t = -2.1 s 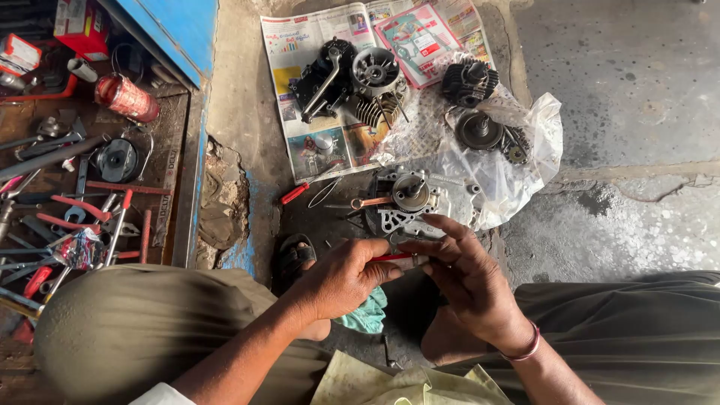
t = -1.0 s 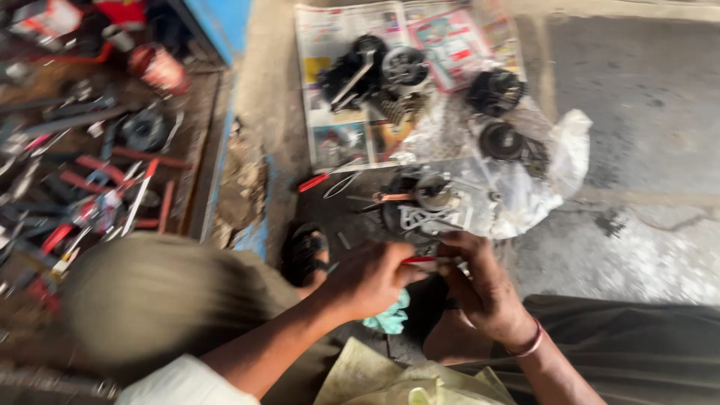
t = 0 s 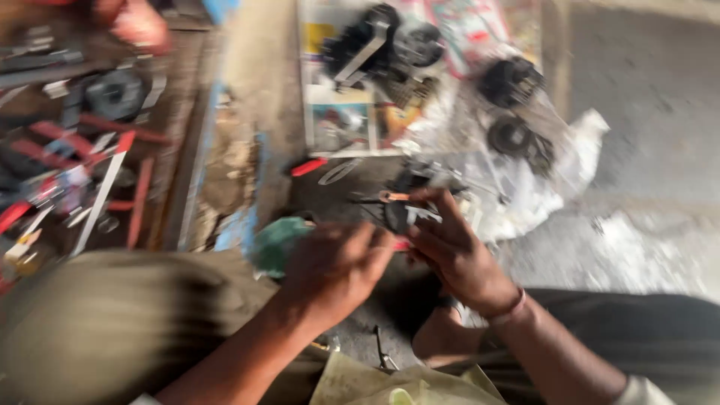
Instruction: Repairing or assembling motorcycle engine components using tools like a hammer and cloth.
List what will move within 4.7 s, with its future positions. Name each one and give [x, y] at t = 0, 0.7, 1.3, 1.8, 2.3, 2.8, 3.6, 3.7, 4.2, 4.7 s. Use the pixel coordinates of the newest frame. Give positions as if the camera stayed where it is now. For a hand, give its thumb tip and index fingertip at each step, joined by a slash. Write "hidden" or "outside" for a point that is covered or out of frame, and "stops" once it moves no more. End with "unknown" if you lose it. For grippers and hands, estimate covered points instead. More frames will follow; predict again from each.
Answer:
small red and white sealant tube: [402, 244] [450, 159] [431, 154] [431, 154] [431, 154] [431, 154] [431, 154] hidden hidden hidden
green cloth rag: [279, 245] [366, 124] [412, 0] outside hidden hidden [321, 404] outside outside outside
silver crankcase half with bearing and long studs: [417, 46] [417, 46] [417, 46] outside [572, 161] [296, 391] [205, 319] [214, 329] [224, 310] [246, 297]
left hand: [377, 253]/[374, 242] [341, 140]/[339, 106] [422, 61]/[436, 52] outside [386, 150]/[379, 138] [28, 298]/[137, 262] outside outside outside/[32, 296] [2, 393]/[59, 357]
right hand: [411, 232]/[407, 202] [477, 141]/[482, 119] [588, 159]/[600, 104] [562, 176]/[598, 95] [375, 293]/[516, 231] [455, 316]/[524, 230] [376, 253]/[366, 221] [388, 282]/[400, 200] [360, 312]/[337, 299] [384, 333]/[354, 319]

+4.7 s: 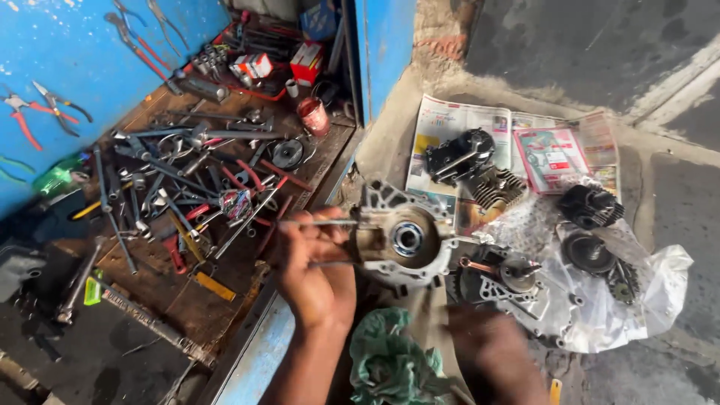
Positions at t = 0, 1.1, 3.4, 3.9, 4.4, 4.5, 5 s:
small red and white sealant tube: hidden hidden [495, 258] [453, 346] [451, 362] [448, 356] [442, 352]
silver crankcase half with bearing and long studs: [404, 237] [422, 240] [353, 257] [398, 252] stops
left hand: [284, 230]/[306, 228] [334, 254]/[327, 241] [399, 347]/[405, 319] [456, 359]/[450, 335] [454, 381]/[454, 366] [455, 377]/[453, 349] [446, 372]/[442, 343]
right hand: [467, 327]/[438, 324] [406, 362]/[433, 280] [552, 238]/[549, 212] [497, 333]/[488, 305] [489, 368]/[493, 336] [482, 352]/[486, 318] [475, 339]/[474, 313]

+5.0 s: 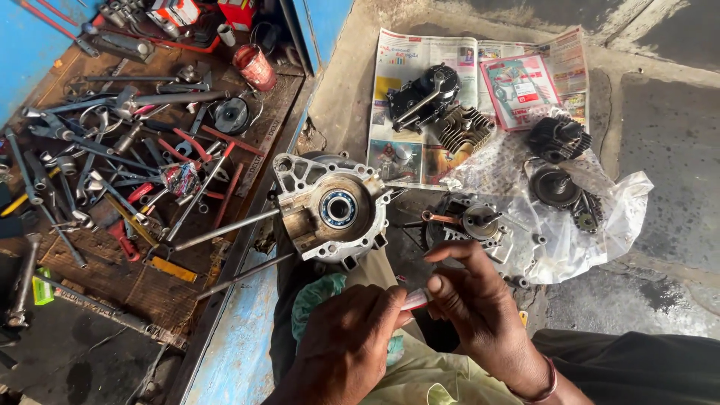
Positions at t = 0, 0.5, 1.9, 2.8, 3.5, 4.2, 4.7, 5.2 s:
small red and white sealant tube: [414, 299] [417, 299] [385, 293] [385, 293] [397, 303] [401, 311] [177, 266] [202, 259]
silver crankcase half with bearing and long studs: [334, 209] [334, 209] [334, 209] [334, 209] [334, 209] [334, 209] [337, 221] [350, 215]
left hand: [406, 320]/[401, 293] [406, 319]/[400, 296] [380, 296]/[380, 312] [378, 295]/[371, 315] [390, 309]/[379, 317] [370, 325]/[372, 319] [214, 256]/[188, 234] [229, 249]/[229, 241]
right hand: [436, 284]/[434, 258] [441, 291]/[442, 253] [424, 329]/[406, 281] [427, 342]/[406, 284] [432, 309]/[442, 255] [432, 296]/[428, 256] [409, 266]/[407, 208] [404, 285]/[403, 216]

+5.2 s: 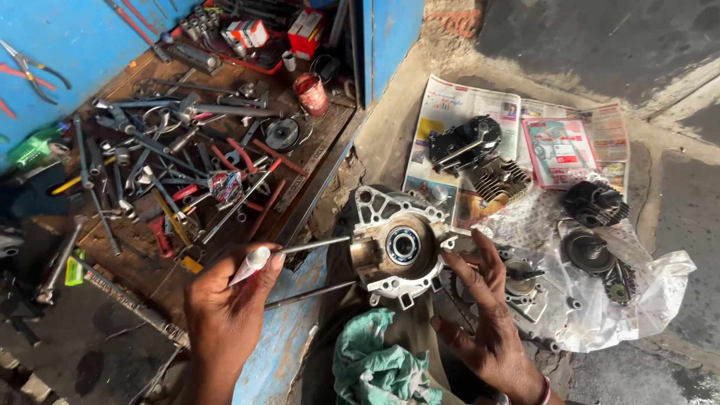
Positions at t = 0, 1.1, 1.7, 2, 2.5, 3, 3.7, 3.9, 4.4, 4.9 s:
small red and white sealant tube: [250, 266] [253, 265] [261, 285] [265, 287] [259, 299] [258, 297] [249, 299] [251, 300] [263, 300] [257, 299]
left hand: [276, 260]/[276, 252] [280, 258]/[277, 253] [285, 279]/[283, 271] [289, 280]/[286, 272] [285, 289]/[281, 277] [284, 289]/[281, 274] [277, 291]/[274, 278] [277, 292]/[276, 278] [290, 290]/[286, 280] [285, 289]/[281, 281]
right hand: [435, 324]/[444, 255] [382, 348]/[386, 279] [394, 320]/[407, 224] [381, 345]/[389, 237] [406, 334]/[414, 230] [445, 316]/[450, 229] [408, 320]/[425, 221] [419, 320]/[448, 227] [357, 350]/[372, 236] [377, 329]/[396, 217]

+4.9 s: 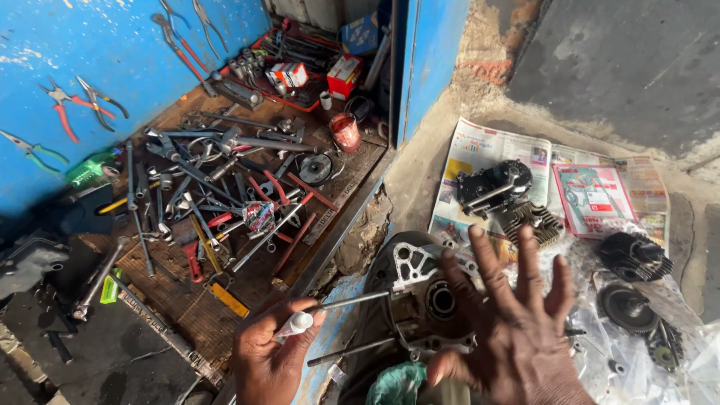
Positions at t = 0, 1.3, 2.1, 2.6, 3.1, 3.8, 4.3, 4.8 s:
small red and white sealant tube: [294, 325] [282, 324] [283, 316] [290, 316] [287, 321] [271, 316] [275, 318] [326, 288]
green cloth rag: [396, 385] [396, 385] [396, 385] [396, 385] [396, 385] [396, 385] [396, 385] outside
silver crankcase half with bearing and long studs: [436, 298] [433, 301] [435, 296] [439, 298] [441, 298] [437, 296] [433, 297] [463, 294]
left hand: [321, 318]/[317, 309] [316, 321]/[312, 308] [318, 313]/[315, 302] [320, 313]/[320, 302] [324, 314]/[321, 301] [317, 312]/[316, 300] [317, 314]/[316, 303] [340, 301]/[337, 288]
right hand: [417, 372]/[443, 257] [448, 363]/[449, 273] [456, 337]/[460, 258] [479, 339]/[486, 263] [506, 338]/[477, 262] [499, 349]/[515, 301] [501, 351]/[487, 307] outside/[455, 404]

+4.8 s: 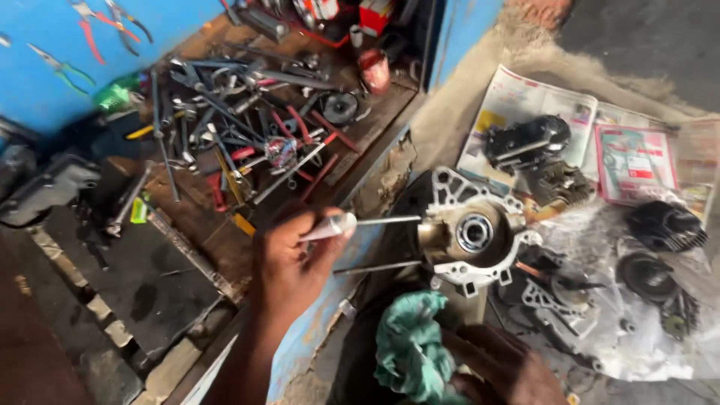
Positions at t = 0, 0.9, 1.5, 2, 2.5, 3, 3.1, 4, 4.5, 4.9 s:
small red and white sealant tube: [328, 227] [521, 236] [626, 241] [569, 216] stops
silver crankcase half with bearing and long studs: [471, 233] [471, 224] [420, 227] [446, 185] [639, 239] [600, 262] [593, 268] [574, 274] stops
left hand: [342, 232]/[340, 219] [371, 239]/[377, 218] [361, 256]/[345, 210] [362, 212]/[365, 194] [539, 221]/[527, 233] [536, 250]/[549, 223] [516, 260]/[542, 224] [499, 252]/[530, 228] [508, 243]/[526, 231] [511, 236]/[523, 233]
right hand: [457, 381]/[449, 341] [409, 314]/[404, 274] [648, 245]/[654, 236] [706, 255]/[713, 246] [719, 267]/[707, 266] [649, 288]/[651, 291] [641, 293]/[642, 297] [615, 302]/[618, 305] [611, 302]/[612, 310] [608, 302]/[605, 318]

